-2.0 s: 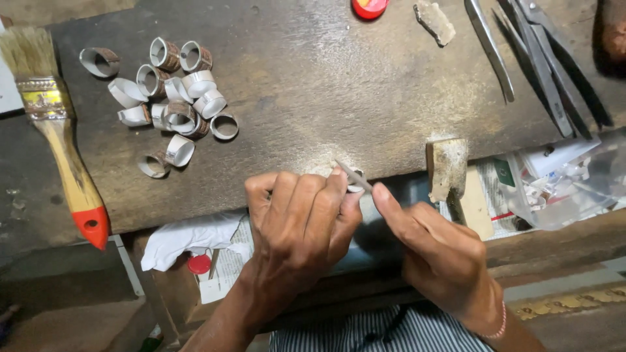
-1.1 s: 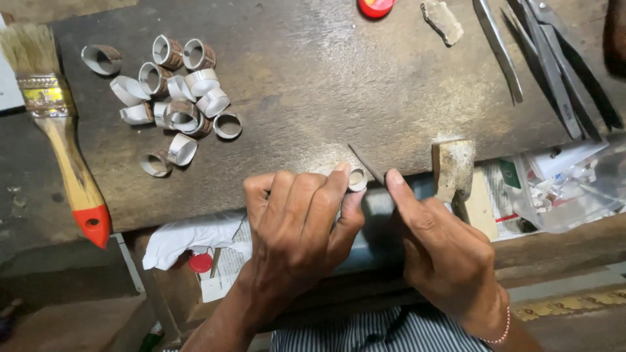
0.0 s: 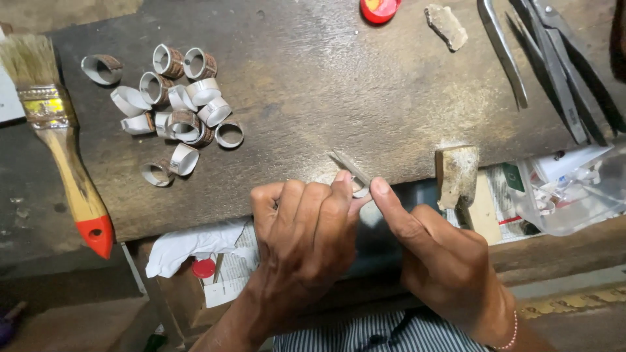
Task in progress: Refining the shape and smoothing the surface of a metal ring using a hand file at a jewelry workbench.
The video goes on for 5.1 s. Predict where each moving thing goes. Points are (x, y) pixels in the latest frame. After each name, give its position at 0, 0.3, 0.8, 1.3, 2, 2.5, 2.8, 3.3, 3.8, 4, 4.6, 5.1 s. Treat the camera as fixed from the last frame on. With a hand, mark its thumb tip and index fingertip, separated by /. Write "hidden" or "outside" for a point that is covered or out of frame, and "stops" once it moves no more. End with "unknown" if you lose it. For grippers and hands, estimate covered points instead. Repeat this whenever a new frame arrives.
thin metal hand file: (353, 169) (350, 169) (353, 165) (362, 175) (376, 166) (376, 187) (362, 163) (373, 185) (356, 175) (342, 158) (357, 176) (347, 162)
right hand: (410, 218)/(381, 189) (410, 216)/(378, 188) (418, 209)/(380, 185) (406, 223)/(388, 197) (425, 221)/(404, 195) (435, 235)/(404, 211) (412, 217)/(391, 185) (430, 232)/(400, 206) (409, 225)/(385, 200) (396, 212)/(371, 180) (405, 224)/(384, 198) (407, 212)/(376, 184)

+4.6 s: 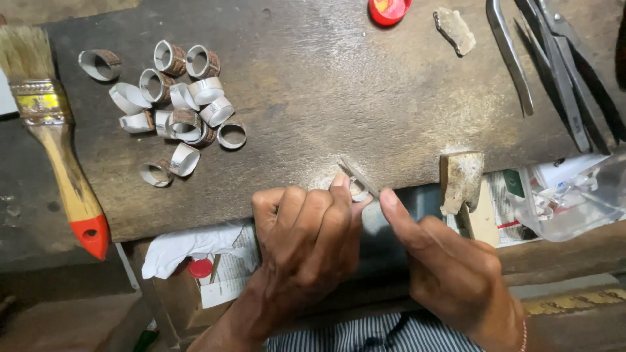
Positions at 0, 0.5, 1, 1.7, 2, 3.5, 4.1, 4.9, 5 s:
thin metal hand file: (361, 178) (351, 164) (348, 158) (367, 186) (356, 165) (344, 162) (368, 186) (367, 186) (353, 173)
right hand: (408, 228)/(388, 201) (411, 216)/(381, 187) (397, 216)/(378, 178) (412, 241)/(397, 209) (407, 223)/(387, 186) (403, 218)/(373, 184) (420, 237)/(399, 210) (414, 237)/(398, 210) (398, 226)/(381, 195)

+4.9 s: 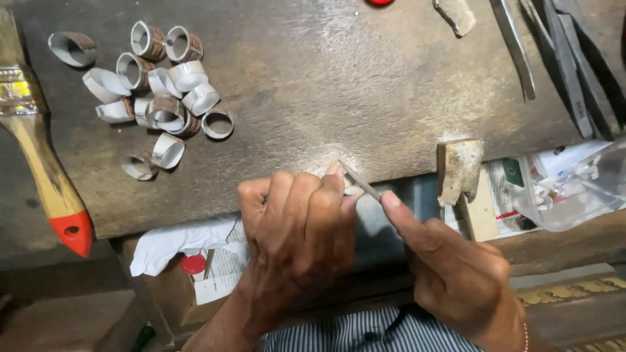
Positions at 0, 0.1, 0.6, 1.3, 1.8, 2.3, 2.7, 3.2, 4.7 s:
silver metal ring: (350, 184) (353, 186) (348, 185) (372, 212) (386, 219) (391, 218) (390, 217) (387, 221) (385, 217)
thin metal hand file: (361, 181) (346, 167) (337, 160) (403, 185) (400, 190) (415, 199) (404, 205) (400, 211) (413, 202)
left hand: (350, 199)/(341, 179) (358, 197)/(342, 181) (351, 196)/(341, 182) (369, 221)/(362, 203) (396, 238)/(383, 212) (396, 242)/(388, 211) (391, 237)/(388, 211) (395, 240)/(386, 210) (384, 234)/(380, 204)
right hand: (408, 232)/(392, 204) (392, 221)/(374, 190) (394, 212)/(369, 177) (406, 220)/(395, 199) (403, 220)/(395, 211) (407, 222)/(407, 215) (406, 226)/(401, 216) (404, 229)/(399, 218) (412, 218)/(403, 204)

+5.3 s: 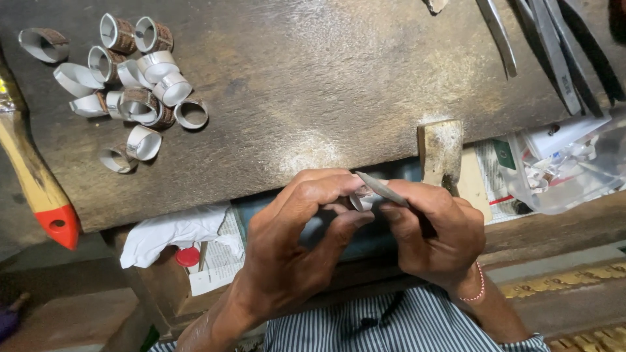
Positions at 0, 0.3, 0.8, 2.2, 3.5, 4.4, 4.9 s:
silver metal ring: (362, 199) (360, 199) (353, 197) (320, 172) (320, 176) stops
thin metal hand file: (380, 189) (374, 190) (372, 190) (350, 180) (354, 179) (354, 170) (350, 171)
left hand: (360, 213)/(355, 188) (360, 213)/(355, 201) (351, 211)/(350, 189) (316, 181)/(316, 155) (289, 174)/(317, 159) (291, 170)/(314, 160) (295, 166)/(313, 161)
right hand: (392, 205)/(392, 188) (388, 204)/(388, 187) (389, 210)/(387, 182) (408, 208)/(367, 188) (389, 217)/(374, 186) (406, 195)/(371, 175) (397, 198)/(367, 177)

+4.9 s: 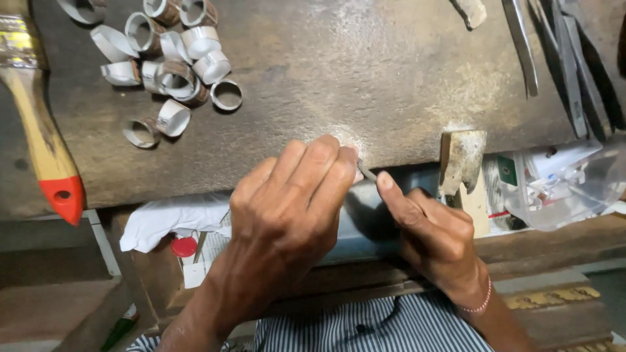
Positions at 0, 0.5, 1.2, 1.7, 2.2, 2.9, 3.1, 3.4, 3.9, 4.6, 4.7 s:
thin metal hand file: (368, 173) (368, 178) (368, 173) (366, 168) (390, 160) (371, 176) (370, 177) (369, 177) (374, 179) (371, 172) (373, 179)
left hand: (337, 158)/(349, 155) (343, 159)/(351, 153) (350, 164)/(354, 153) (352, 166)/(350, 153) (365, 172)/(350, 152) (363, 173)/(358, 156) (361, 176)/(359, 153) (359, 177)/(360, 154) (352, 171)/(363, 157) (333, 170)/(362, 154) (330, 172)/(361, 157)
right hand: (411, 204)/(386, 180) (417, 209)/(389, 186) (415, 207)/(386, 182) (415, 194)/(384, 174) (429, 193)/(415, 171) (424, 205)/(394, 184) (423, 202)/(393, 185) (420, 206)/(388, 184) (422, 205)/(394, 187) (423, 198)/(387, 178) (429, 207)/(395, 187)

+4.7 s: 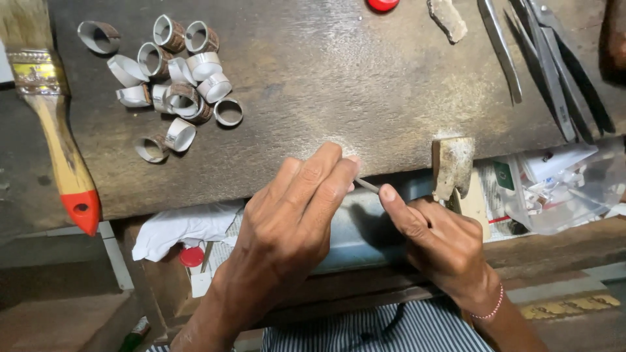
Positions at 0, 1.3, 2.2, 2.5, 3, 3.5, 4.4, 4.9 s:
silver metal ring: hidden hidden (349, 178) (391, 208) (391, 217) (393, 222) (394, 212) (398, 210)
thin metal hand file: (368, 185) (367, 182) (399, 172) (411, 205) (402, 199) (400, 200) (405, 211) (424, 205)
left hand: (322, 178)/(351, 164) (312, 178)/(353, 164) (347, 181)/(349, 161) (403, 220)/(382, 200) (410, 231)/(388, 209) (415, 240)/(399, 213) (402, 228)/(403, 209) (397, 224)/(398, 200)
right hand: (422, 211)/(388, 192) (423, 207)/(385, 188) (421, 203)/(422, 182) (423, 223)/(405, 210) (409, 222)/(399, 212) (408, 222)/(398, 215) (409, 224)/(409, 217) (423, 222)/(418, 201)

